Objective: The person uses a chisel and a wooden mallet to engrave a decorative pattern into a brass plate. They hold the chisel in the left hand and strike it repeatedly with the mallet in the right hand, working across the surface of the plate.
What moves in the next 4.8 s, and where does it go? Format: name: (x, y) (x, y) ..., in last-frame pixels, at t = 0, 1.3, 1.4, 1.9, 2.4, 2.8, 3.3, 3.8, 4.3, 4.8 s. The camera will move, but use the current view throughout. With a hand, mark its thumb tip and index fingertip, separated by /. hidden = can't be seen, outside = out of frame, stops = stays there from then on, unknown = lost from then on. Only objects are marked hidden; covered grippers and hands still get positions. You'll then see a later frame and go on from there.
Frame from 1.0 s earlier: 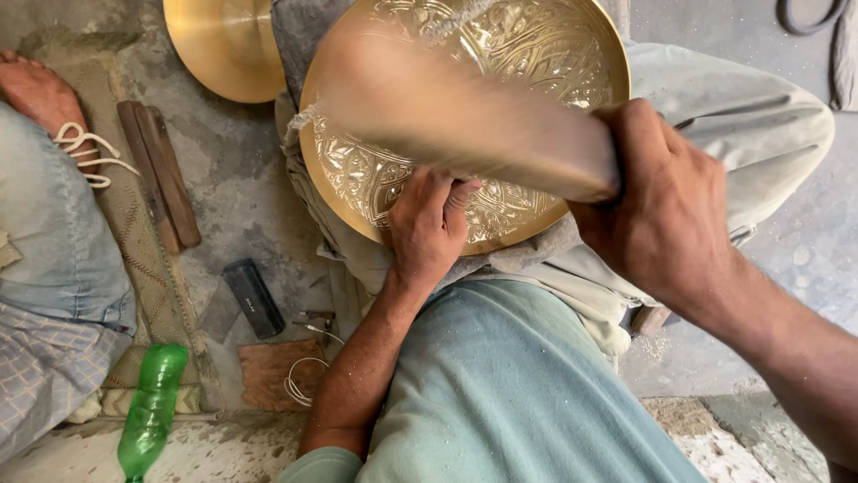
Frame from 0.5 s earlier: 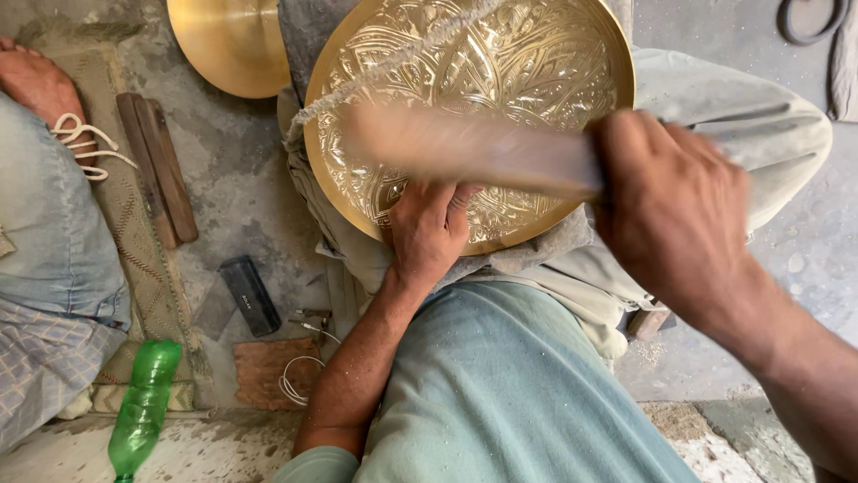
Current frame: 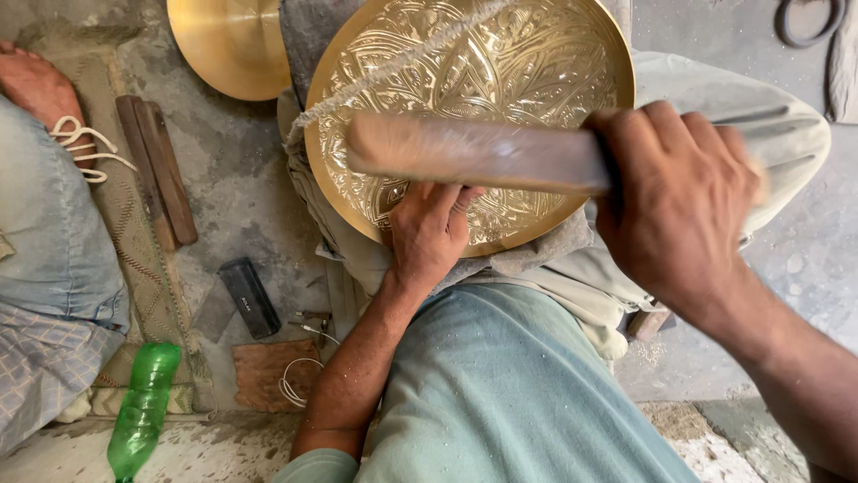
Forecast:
wooden mallet: (509, 154) (485, 134) (484, 112) (487, 163) (511, 120) (493, 167) (507, 134) (551, 114) (506, 140) (503, 168)
left hand: (477, 183)/(471, 167) (475, 190)/(464, 183) (475, 191)/(467, 180) (473, 189)/(466, 177) (473, 188)/(468, 169) (472, 189)/(468, 179) stops
right hand: (584, 167)/(591, 132) (582, 191)/(598, 129) (560, 189)/(583, 123) (573, 175)/(574, 135) (571, 187)/(568, 133) (573, 178)/(567, 142) (575, 190)/(567, 142) (566, 191)/(573, 154) (568, 192)/(572, 141) (574, 198)/(583, 149)

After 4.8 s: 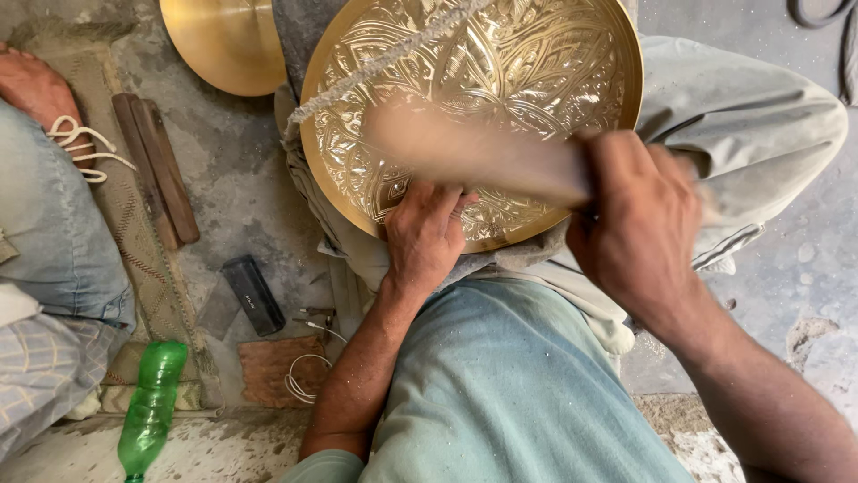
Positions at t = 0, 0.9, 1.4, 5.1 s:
wooden mallet: (507, 158) (535, 106) (682, 96) (571, 268)
small chisel: (469, 182) (473, 185) (276, 216) (328, 204)
left hand: (472, 190)/(477, 169) (461, 199)/(470, 178) (316, 221)/(290, 211) (369, 205)/(340, 187)
right hand: (581, 189)/(590, 137) (580, 189)/(580, 153) (588, 187)/(636, 164) unknown

